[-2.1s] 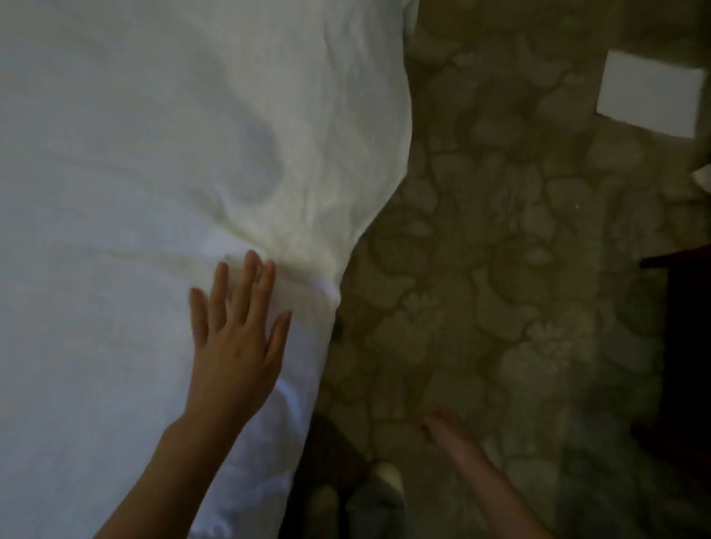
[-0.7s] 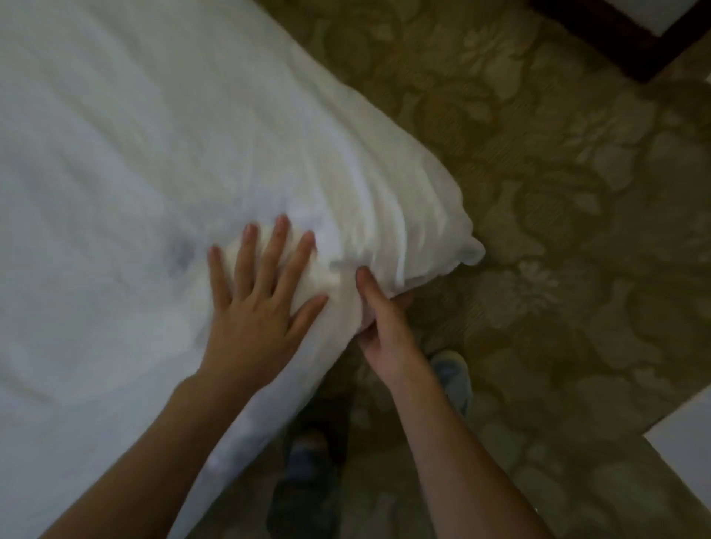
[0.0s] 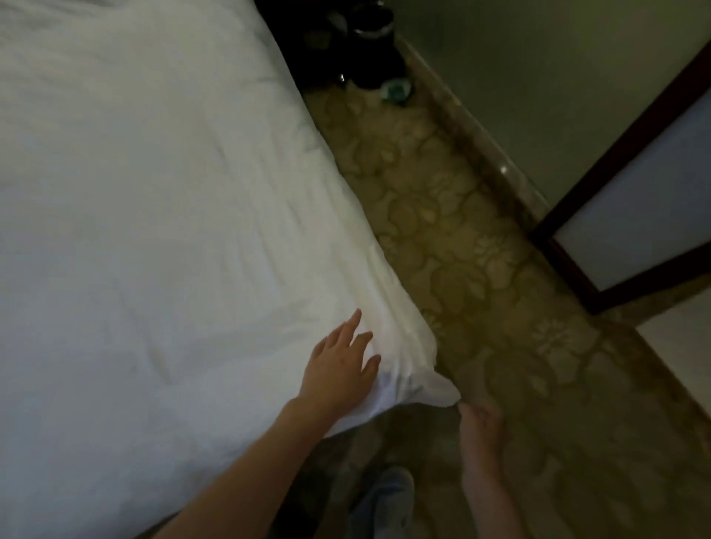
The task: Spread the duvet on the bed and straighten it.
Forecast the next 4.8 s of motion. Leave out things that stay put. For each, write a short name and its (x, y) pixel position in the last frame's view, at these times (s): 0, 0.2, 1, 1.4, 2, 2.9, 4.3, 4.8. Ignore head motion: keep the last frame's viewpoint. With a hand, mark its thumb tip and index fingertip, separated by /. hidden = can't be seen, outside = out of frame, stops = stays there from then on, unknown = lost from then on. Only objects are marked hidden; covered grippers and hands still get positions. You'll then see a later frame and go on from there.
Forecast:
left hand: (380, 348)/(373, 323) (340, 338)/(333, 312) (87, 373)/(100, 346) (292, 252)/(286, 236) (562, 67)/(536, 84) outside outside outside
right hand: (461, 409)/(467, 405) (439, 366)/(461, 347) (214, 358)/(239, 324) (396, 281)/(407, 267) (664, 88)/(637, 105) outside outside outside

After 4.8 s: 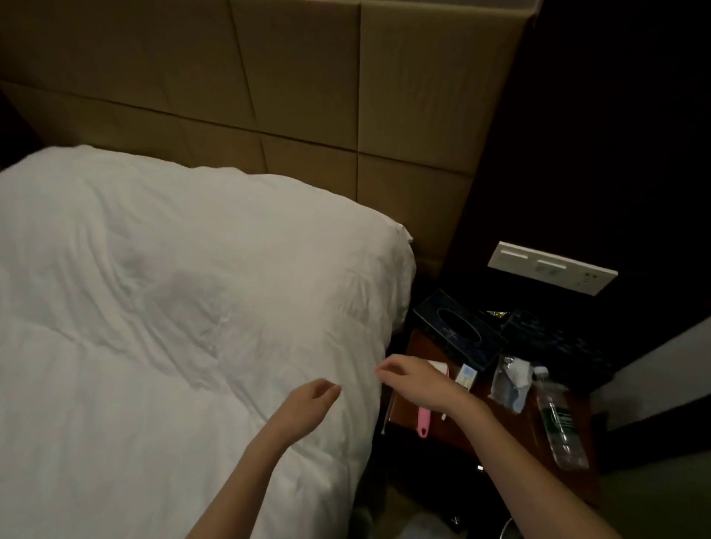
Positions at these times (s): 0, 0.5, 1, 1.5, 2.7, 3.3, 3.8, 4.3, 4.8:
white duvet: (178, 345) (178, 345) (178, 345) (250, 236) (199, 275) outside (198, 524) (258, 527) outside
left hand: (339, 384)/(339, 388) (359, 257)/(357, 262) (336, 255)/(328, 253) (336, 262)/(327, 258) (287, 257)/(279, 258) (186, 515)/(185, 492) (252, 530)/(239, 517) (251, 527)/(242, 511) outside
right hand: (375, 371)/(373, 373) (401, 305)/(400, 311) (349, 220)/(363, 200) (341, 220)/(353, 220) (327, 276)/(299, 237) outside/(294, 534) outside (347, 450)/(359, 414) (378, 461)/(388, 439)

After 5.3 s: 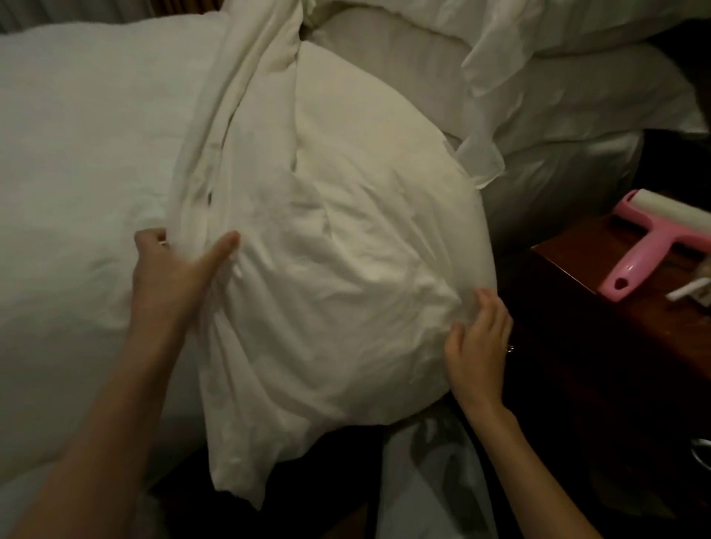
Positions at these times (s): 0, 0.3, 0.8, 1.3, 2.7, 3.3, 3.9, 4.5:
white duvet: (244, 222) (160, 200) (56, 172) (71, 101) (30, 144) (51, 227) (95, 248) (144, 223)
left hand: (234, 230)/(176, 232) (168, 228)/(173, 242) (132, 205)/(115, 206) (226, 99)/(191, 79) (151, 160)/(112, 166) (139, 239)/(149, 266) (135, 402)/(159, 412) (152, 402)/(107, 405)
right hand: (458, 323)/(477, 292) (335, 231)/(329, 196) (321, 166)/(329, 174) (251, 60)/(275, 79) (231, 162)/(222, 145) (310, 393)/(276, 358) (321, 348)/(320, 347) (405, 360)/(408, 364)

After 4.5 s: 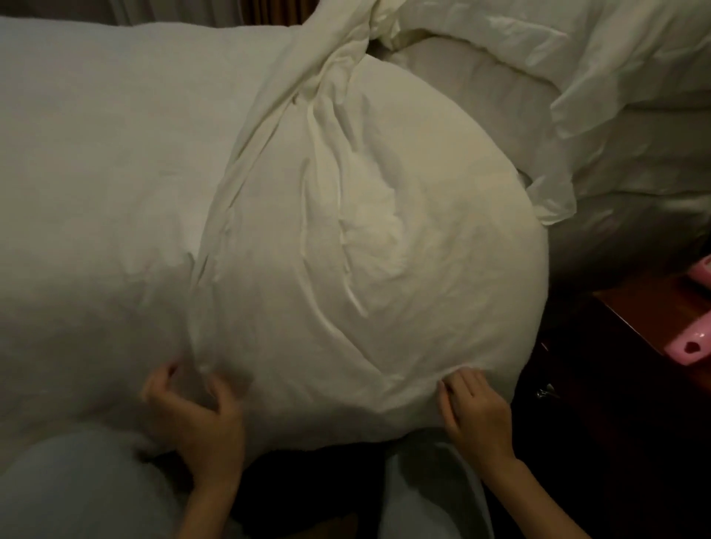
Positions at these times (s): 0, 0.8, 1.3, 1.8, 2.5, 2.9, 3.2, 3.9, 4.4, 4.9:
white duvet: (233, 211) (44, 50) (18, 204) stops
left hand: (212, 373)/(173, 367) (205, 210)/(216, 216) outside unknown
right hand: (444, 382)/(446, 386) (244, 188)/(273, 205) outside outside unknown

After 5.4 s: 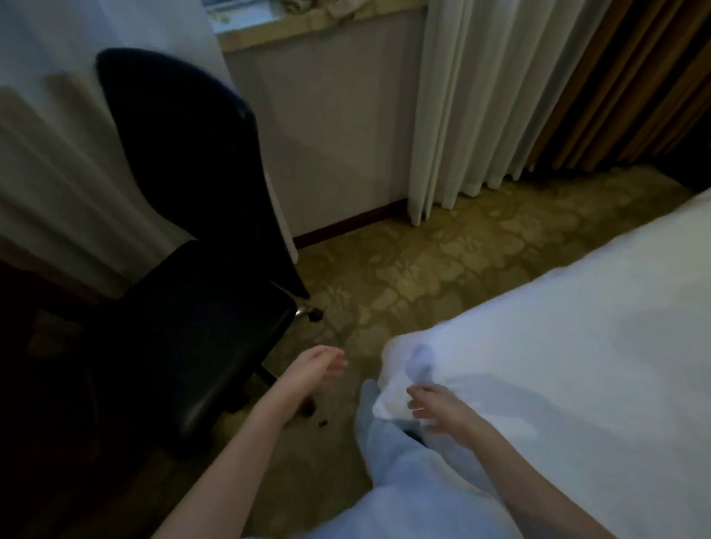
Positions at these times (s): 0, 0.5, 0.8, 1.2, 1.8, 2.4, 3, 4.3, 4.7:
white duvet: (600, 378) (600, 378) (600, 378) (600, 378) (600, 378) (600, 378) outside outside outside
left hand: (335, 348)/(348, 353) (390, 195)/(392, 205) (457, 115)/(459, 127) (589, 90)/(587, 101) outside outside outside outside outside
right hand: (410, 390)/(406, 395) (446, 153)/(440, 159) (496, 127)/(488, 136) (589, 134)/(580, 138) outside outside outside outside outside

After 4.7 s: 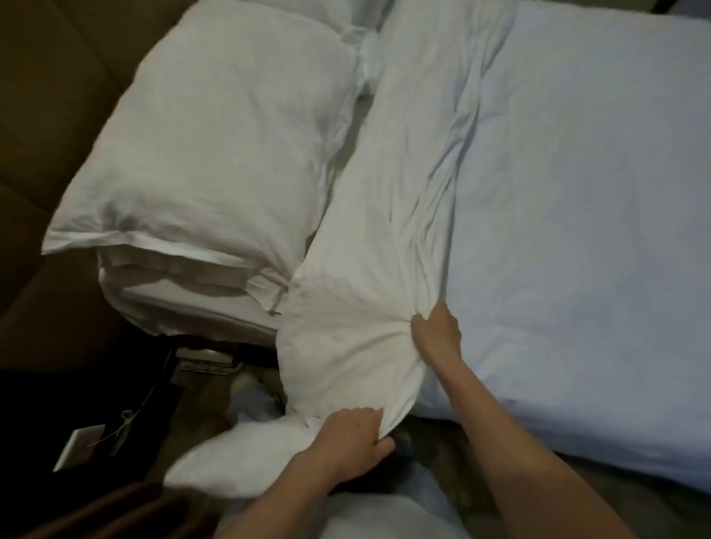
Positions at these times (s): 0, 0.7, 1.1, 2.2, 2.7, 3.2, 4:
white duvet: (533, 233) (481, 340) (448, 363) (423, 343) (527, 272) (531, 211) (546, 241)
left hand: (392, 432)/(376, 416) (364, 362)/(315, 355) (317, 361)/(323, 353) (286, 363)/(276, 360) (432, 292)/(432, 279) (469, 208)/(489, 194) (491, 261)/(531, 250)
right hand: (421, 319)/(428, 307) (467, 414)/(487, 405) (475, 437)/(484, 447) (489, 437)/(491, 442) (492, 367)/(502, 359) (519, 261)/(518, 282) (514, 282)/(526, 299)

